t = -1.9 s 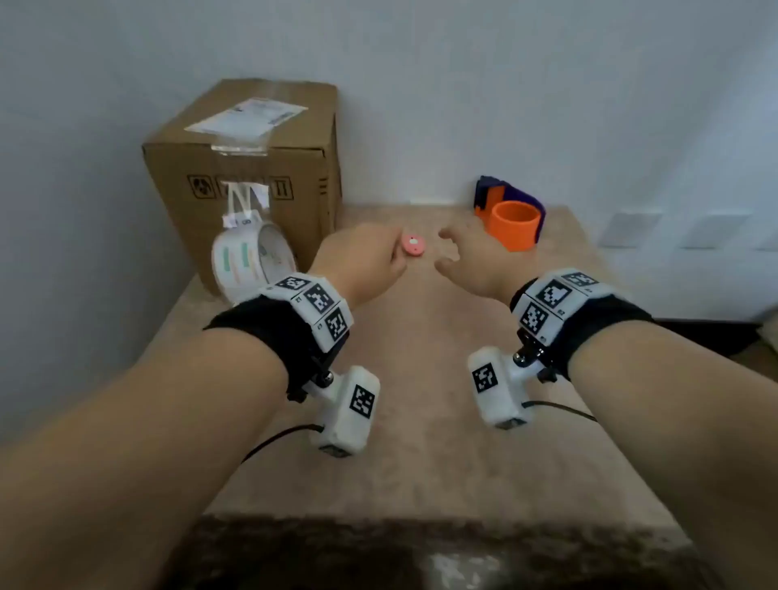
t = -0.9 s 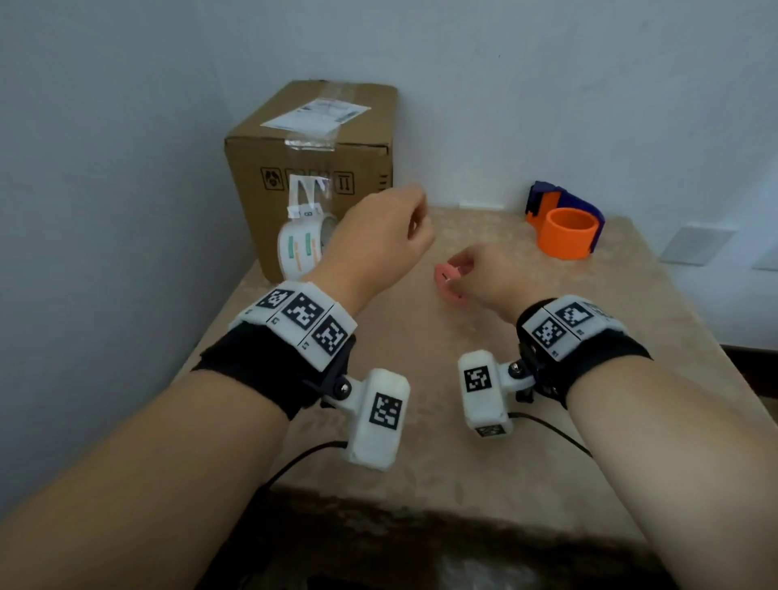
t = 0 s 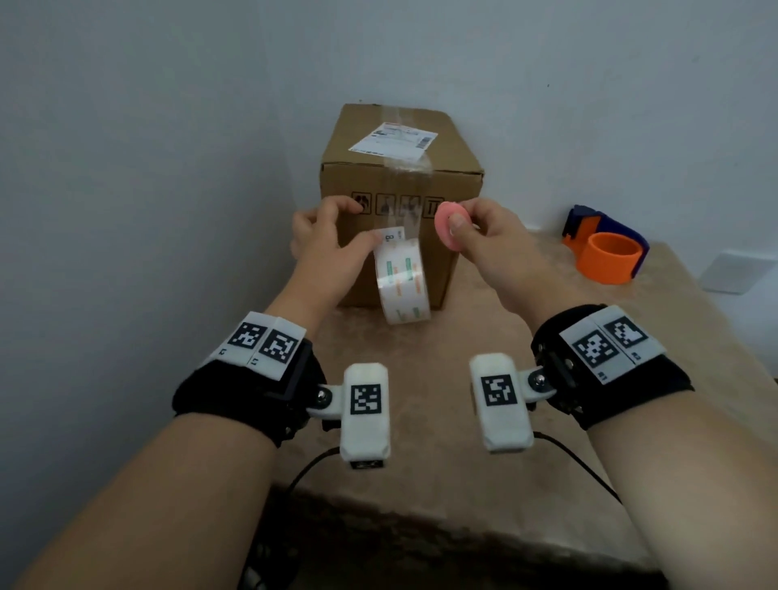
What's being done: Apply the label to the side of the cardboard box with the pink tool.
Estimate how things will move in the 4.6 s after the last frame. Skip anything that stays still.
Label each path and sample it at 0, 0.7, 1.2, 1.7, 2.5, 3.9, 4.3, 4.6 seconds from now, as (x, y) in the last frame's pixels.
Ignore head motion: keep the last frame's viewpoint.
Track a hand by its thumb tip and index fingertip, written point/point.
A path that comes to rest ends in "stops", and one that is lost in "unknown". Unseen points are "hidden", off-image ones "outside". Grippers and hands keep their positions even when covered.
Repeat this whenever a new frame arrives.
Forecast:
pink oval cutter: (452, 226) (437, 213) (433, 215) (436, 220) (413, 230) (405, 252) (428, 251) (428, 257)
roll of clear tape: (402, 280) (413, 283) (390, 297) (403, 295) (396, 299) (401, 306) stops
left hand: (378, 227)/(364, 207) (414, 244)/(417, 255) (411, 247)/(400, 251) (409, 246)/(398, 249) (400, 255)/(402, 259) (409, 247)/(402, 237) (406, 259)/(405, 237) (408, 262)/(411, 240)
right hand: (448, 214)/(440, 213) (426, 205)/(421, 198) (428, 207)/(424, 205) (432, 208)/(428, 209) (409, 234)/(402, 227) (416, 260)/(399, 247) (437, 258)/(422, 246) (431, 260)/(424, 257)

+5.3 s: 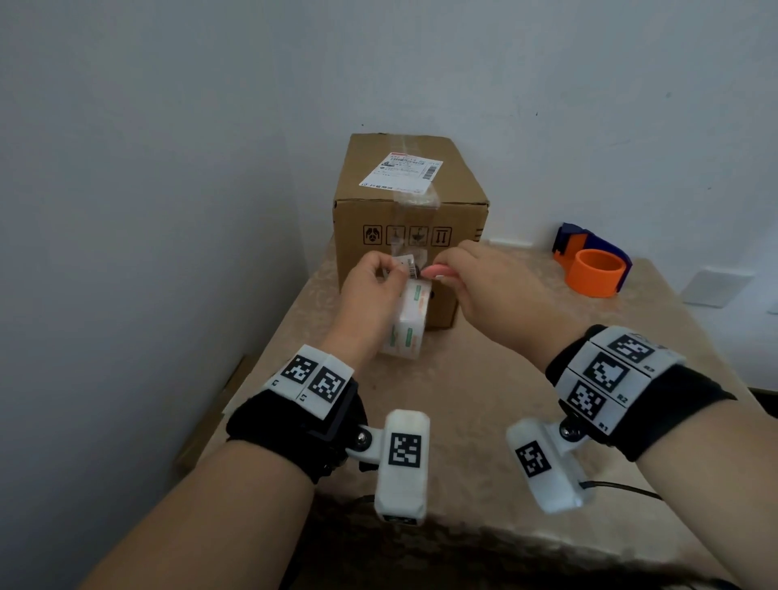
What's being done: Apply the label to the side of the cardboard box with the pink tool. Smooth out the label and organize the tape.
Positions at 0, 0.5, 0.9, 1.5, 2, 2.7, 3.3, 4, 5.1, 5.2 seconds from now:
pink oval cutter: (438, 273) (496, 294) (509, 305) (573, 317) (562, 336) stops
roll of clear tape: (407, 317) (414, 341) (392, 346) (529, 306) (507, 303) (495, 302) (485, 302) stops
left hand: (406, 260)/(407, 266) (414, 278)/(403, 269) (402, 288)/(370, 263) (532, 305)/(535, 308) (508, 295)/(519, 295) (390, 254)/(384, 280) (397, 247)/(399, 259) (409, 258)/(398, 262) stops
right hand: (436, 266)/(433, 260) (493, 289)/(484, 280) (500, 300)/(503, 288) (573, 320)/(571, 305) (580, 310)/(582, 290) (446, 269)/(445, 207) (409, 226)/(408, 182) (412, 219)/(412, 186) (397, 235)/(411, 193) (398, 238)/(413, 193)

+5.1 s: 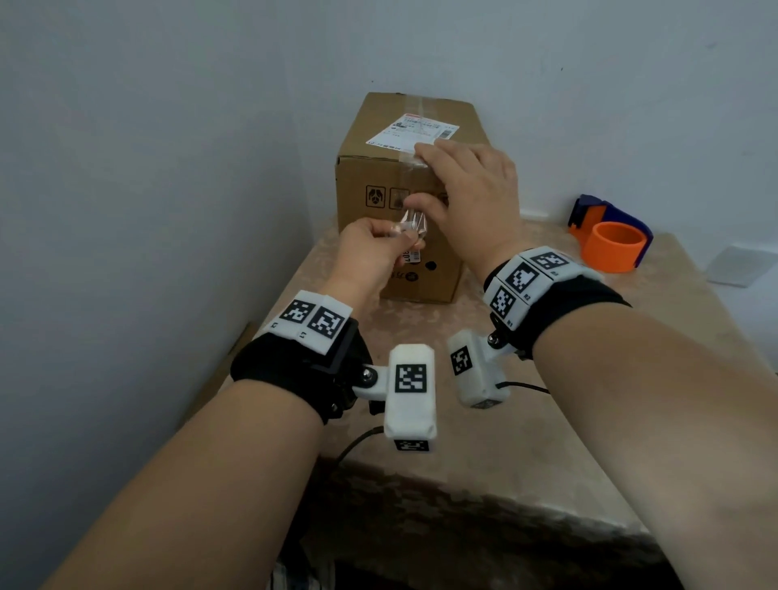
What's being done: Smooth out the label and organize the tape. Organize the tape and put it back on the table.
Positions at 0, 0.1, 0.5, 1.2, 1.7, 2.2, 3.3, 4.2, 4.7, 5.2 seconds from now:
roll of clear tape: (496, 275) (496, 275) (496, 275) (496, 275) (496, 275) (496, 275) (527, 286) (513, 269) (510, 294) (509, 294)
left hand: (411, 228)/(401, 225) (413, 226)/(402, 225) (405, 240)/(395, 242) (412, 197)/(400, 155) (422, 177)/(398, 156) (417, 182)/(412, 151) (541, 275)/(538, 280) (536, 248)/(525, 257) (543, 275)/(539, 272) (541, 278)/(541, 275)
right hand: (406, 197)/(422, 152) (407, 200)/(424, 152) (404, 203)/(423, 152) (410, 208)/(430, 154) (418, 184)/(428, 157) (431, 156)/(424, 135) (582, 297)/(610, 256) (544, 270)/(549, 255) (551, 278)/(549, 258) (554, 269)/(551, 276)

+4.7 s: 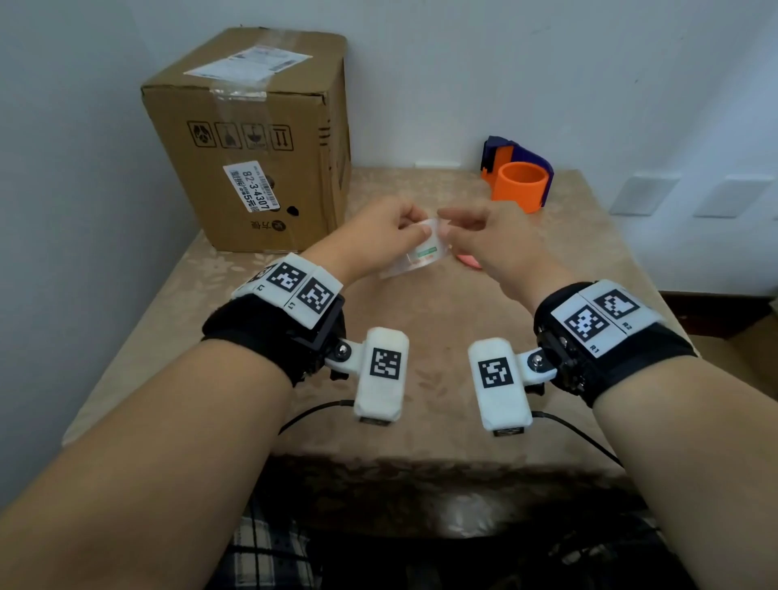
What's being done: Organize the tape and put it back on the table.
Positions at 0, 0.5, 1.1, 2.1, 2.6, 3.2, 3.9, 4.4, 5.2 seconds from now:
roll of clear tape: (416, 248) (415, 249) (414, 250) (424, 242) (419, 237) (407, 233) (400, 240) stops
left hand: (430, 223)/(431, 221) (428, 226)/(432, 224) (421, 231)/(429, 232) (433, 227)/(425, 227) (430, 219)/(414, 220) (417, 210)/(405, 210) (411, 218)/(421, 213) (416, 214)/(420, 218) (421, 214)/(415, 215)
right hand: (441, 225)/(441, 205) (445, 216)/(442, 223) (432, 222)/(438, 213) (462, 195)/(462, 203) (464, 203)/(468, 180) (444, 222)/(440, 205) (446, 212)/(436, 216) (453, 202)/(442, 207) (434, 199)/(425, 183)

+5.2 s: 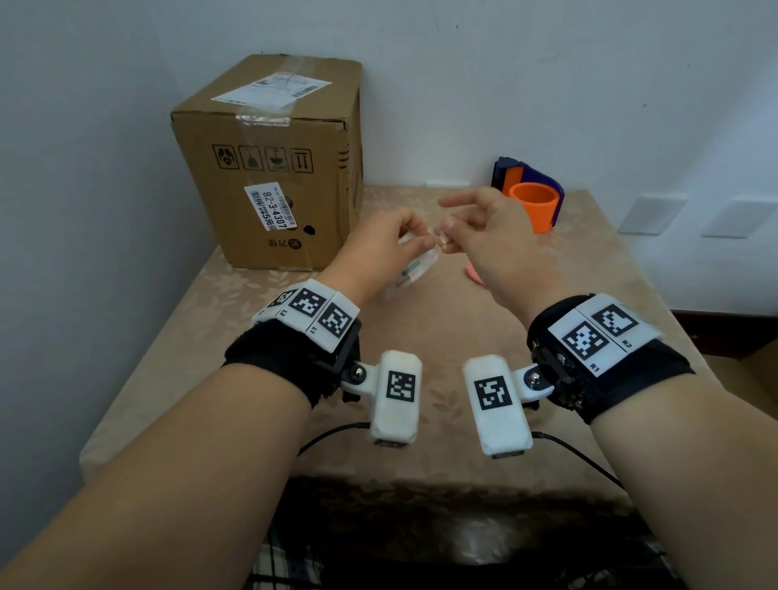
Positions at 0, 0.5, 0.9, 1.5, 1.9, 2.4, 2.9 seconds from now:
pink oval cutter: (475, 273) (475, 273) (475, 273) (475, 273) (475, 273) (482, 271) (483, 220)
roll of clear tape: (412, 264) (411, 257) (418, 245) (425, 235) (430, 215) (417, 207) (413, 201)
left hand: (436, 236)/(429, 236) (432, 231)/(430, 228) (425, 224)/(409, 173) (432, 227)/(431, 194) (439, 208)/(427, 217) (425, 217)/(429, 220) (408, 205)/(420, 212)
right hand: (448, 221)/(440, 205) (435, 232)/(430, 224) (450, 211)/(441, 202) (449, 215)/(445, 216) (498, 203)/(495, 196) (474, 273)/(488, 274) (484, 223)/(478, 237)

